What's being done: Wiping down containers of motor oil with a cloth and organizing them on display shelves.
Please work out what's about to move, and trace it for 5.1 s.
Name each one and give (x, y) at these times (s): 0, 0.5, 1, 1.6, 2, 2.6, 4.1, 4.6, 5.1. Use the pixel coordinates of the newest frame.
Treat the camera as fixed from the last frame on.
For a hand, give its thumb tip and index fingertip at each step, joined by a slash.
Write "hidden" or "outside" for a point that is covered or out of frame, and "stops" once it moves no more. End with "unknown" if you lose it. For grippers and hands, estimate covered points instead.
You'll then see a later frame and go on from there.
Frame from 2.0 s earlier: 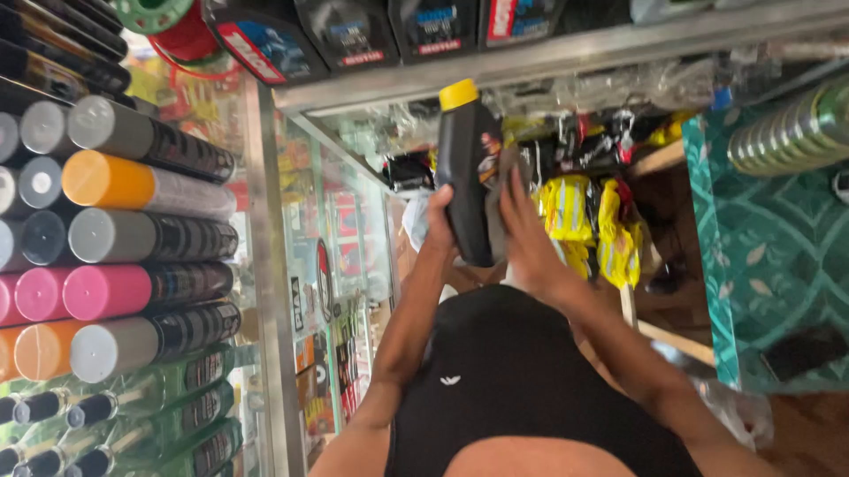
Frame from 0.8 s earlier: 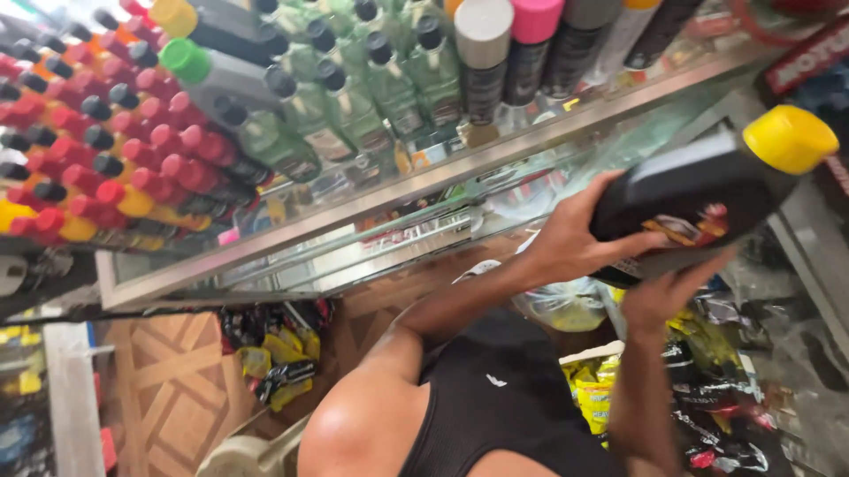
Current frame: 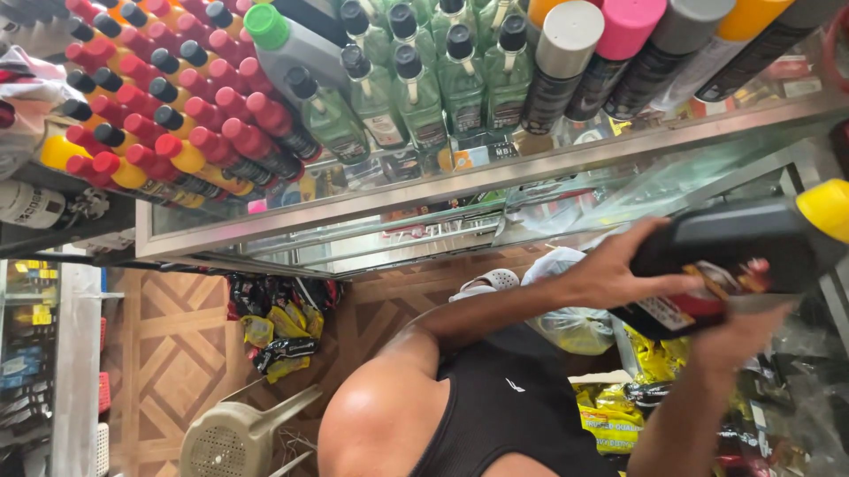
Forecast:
black oil bottle with yellow cap: (730, 262) (707, 252) (723, 269) (747, 256) (776, 290) (792, 286) (801, 245) outside (805, 240)
gray-brown wiping cloth: (753, 305) (714, 308) (750, 323) (726, 329) (822, 317) (845, 322) (843, 287) outside outside
left hand: (683, 291)/(684, 233) (667, 273)/(670, 231) (680, 284)/(691, 239) (700, 273)/(712, 237) (717, 306)/(727, 259) (735, 301)/(743, 259) (740, 258)/(736, 212) outside (773, 273)/(803, 201)
right hand: (746, 287)/(773, 248) (673, 341)/(739, 262) (722, 330)/(764, 276) (684, 315)/(776, 305) (781, 313)/outside (780, 313)/outside (764, 288)/outside (792, 306)/outside outside

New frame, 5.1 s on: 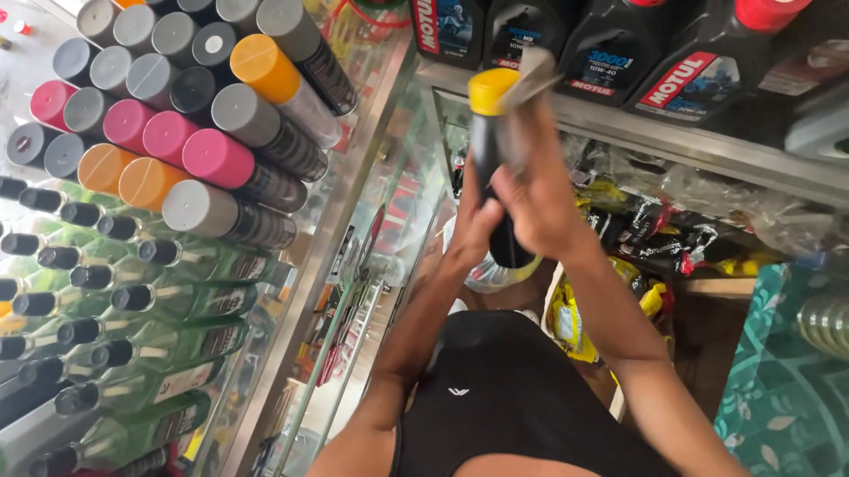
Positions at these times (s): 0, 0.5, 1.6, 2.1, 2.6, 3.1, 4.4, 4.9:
black oil bottle with yellow cap: (496, 166) (494, 175) (545, 183) (504, 151) (554, 201) (591, 155) (575, 184) (568, 233)
gray-brown wiping cloth: (525, 99) (534, 128) (593, 186) (535, 204) (613, 149) (587, 235) (603, 227) (627, 141)
left hand: (497, 206)/(478, 139) (471, 194)/(508, 197) (540, 211)/(531, 169) (495, 170)/(486, 151) (553, 223)/(547, 175) (606, 222)/(538, 102) (575, 257)/(579, 178) (549, 265)/(556, 209)
right hand: (496, 173)/(504, 93) (512, 202)/(544, 115) (556, 204)/(589, 144) (515, 235)/(536, 194) (576, 183)/(601, 131) (540, 224)/(601, 202) (589, 257)/(576, 230) (609, 201)/(633, 139)

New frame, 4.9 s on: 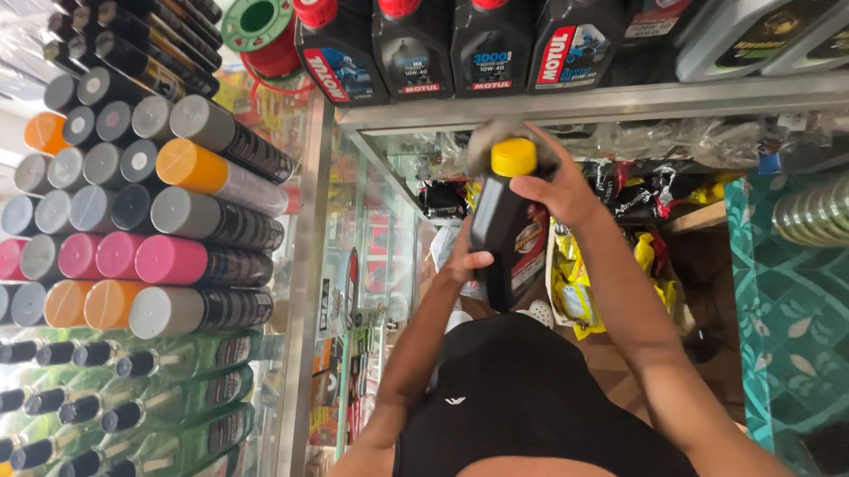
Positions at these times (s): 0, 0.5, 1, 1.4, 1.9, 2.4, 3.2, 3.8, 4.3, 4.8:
black oil bottle with yellow cap: (507, 228) (500, 241) (480, 178) (492, 166) (563, 170) (643, 163) (683, 95) (694, 26) (698, 12) (707, 13)
gray-brown wiping cloth: (511, 135) (528, 168) (525, 218) (516, 242) hidden hidden outside hidden hidden hidden
left hand: (500, 263)/(491, 209) (487, 265)/(486, 217) (492, 221)/(462, 157) (491, 204)/(471, 148) (571, 209)/(513, 113) (671, 198)/(611, 89) (686, 113)/(751, 35) (683, 16)/outside outside outside
right hand: (516, 191)/(516, 131) (520, 174)/(506, 149) (492, 245)/(508, 208) (502, 249)/(517, 224) (528, 218)/(577, 182) (600, 204)/(655, 156) (782, 82)/outside outside outside unknown

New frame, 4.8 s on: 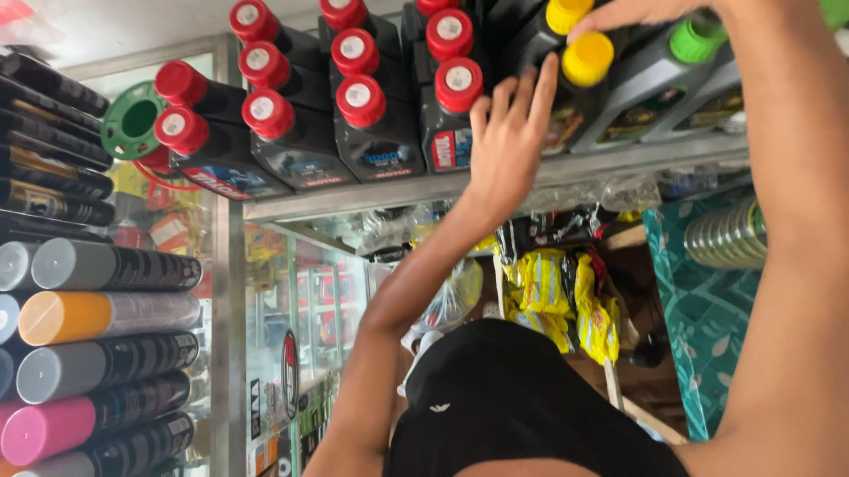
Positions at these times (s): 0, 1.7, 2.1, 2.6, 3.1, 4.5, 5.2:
black oil bottle with yellow cap: (573, 95) (550, 122) stops
black oil bottle with yellow cap: (537, 37) (697, 186) (515, 265) (422, 292) (425, 287) (426, 302) (426, 269)
gray-brown wiping cloth: hidden hidden hidden (504, 276) (392, 351) (449, 272) (443, 336)
left hand: (536, 117)/(546, 58) (572, 296)/(591, 152) (504, 307)/(504, 267) (424, 320)/(422, 289) (397, 296)/(433, 297) (397, 283)/(442, 285) (389, 290)/(428, 272)

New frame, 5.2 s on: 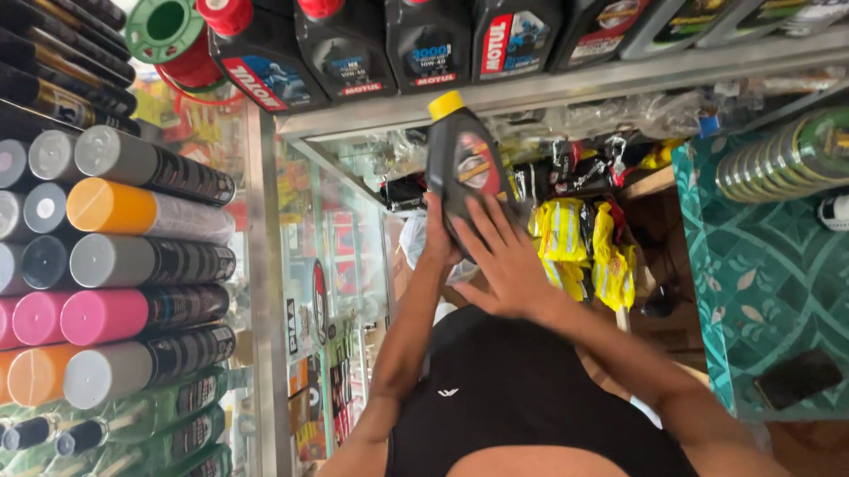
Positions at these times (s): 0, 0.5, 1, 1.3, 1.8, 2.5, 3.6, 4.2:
black oil bottle with yellow cap: (467, 172) (494, 192) (484, 179) (492, 188) (512, 138) (453, 172) (454, 187) (445, 183)
gray-brown wiping cloth: (491, 223) (530, 143) (538, 214) (531, 139) (511, 175) (487, 222) (508, 212) (493, 226)
left hand: (427, 194)/(465, 182) (485, 220)/(478, 183) (461, 190)/(457, 171) (468, 194)/(466, 174) (545, 207)/(452, 125) (425, 185)/(457, 180) (456, 204)/(437, 180) (444, 198)/(430, 180)
right hand: (455, 275)/(463, 209) (512, 198)/(525, 112) (518, 249)/(538, 170) (501, 207)/(522, 115) (488, 221)/(548, 175) (474, 287)/(470, 211) (476, 260)/(508, 172) (490, 291)/(493, 216)

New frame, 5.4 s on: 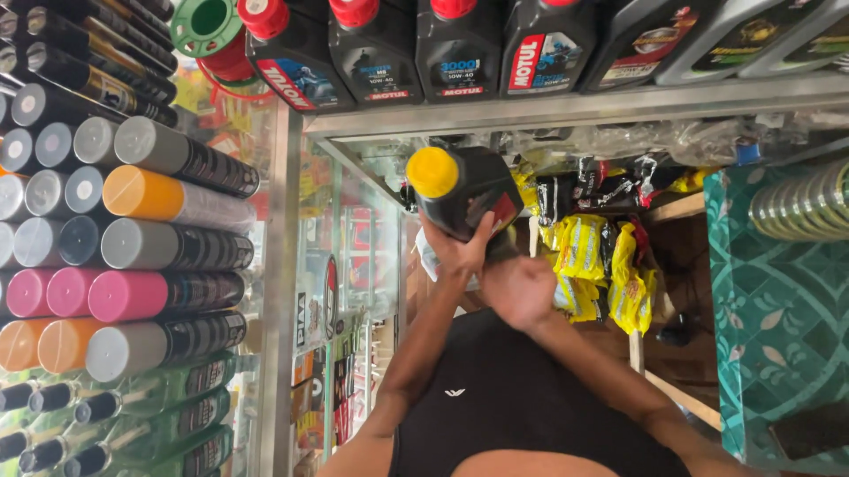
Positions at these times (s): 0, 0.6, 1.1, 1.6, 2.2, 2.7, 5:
black oil bottle with yellow cap: (467, 193) (496, 219) (477, 207) (501, 241) (453, 202) (482, 234) outside
gray-brown wiping cloth: (504, 249) (533, 186) (492, 160) (505, 198) (496, 235) (550, 212) outside
left hand: (490, 219)/(435, 191) (516, 251)/(488, 214) (503, 241)/(478, 216) (514, 262)/(485, 227) (464, 229)/(438, 188) (452, 255)/(483, 211) outside
right hand: (533, 258)/(512, 254) (507, 238)/(492, 142) (469, 213)/(484, 151) (492, 205)/(474, 190) (488, 246)/(493, 213) (541, 251)/(539, 168) outside

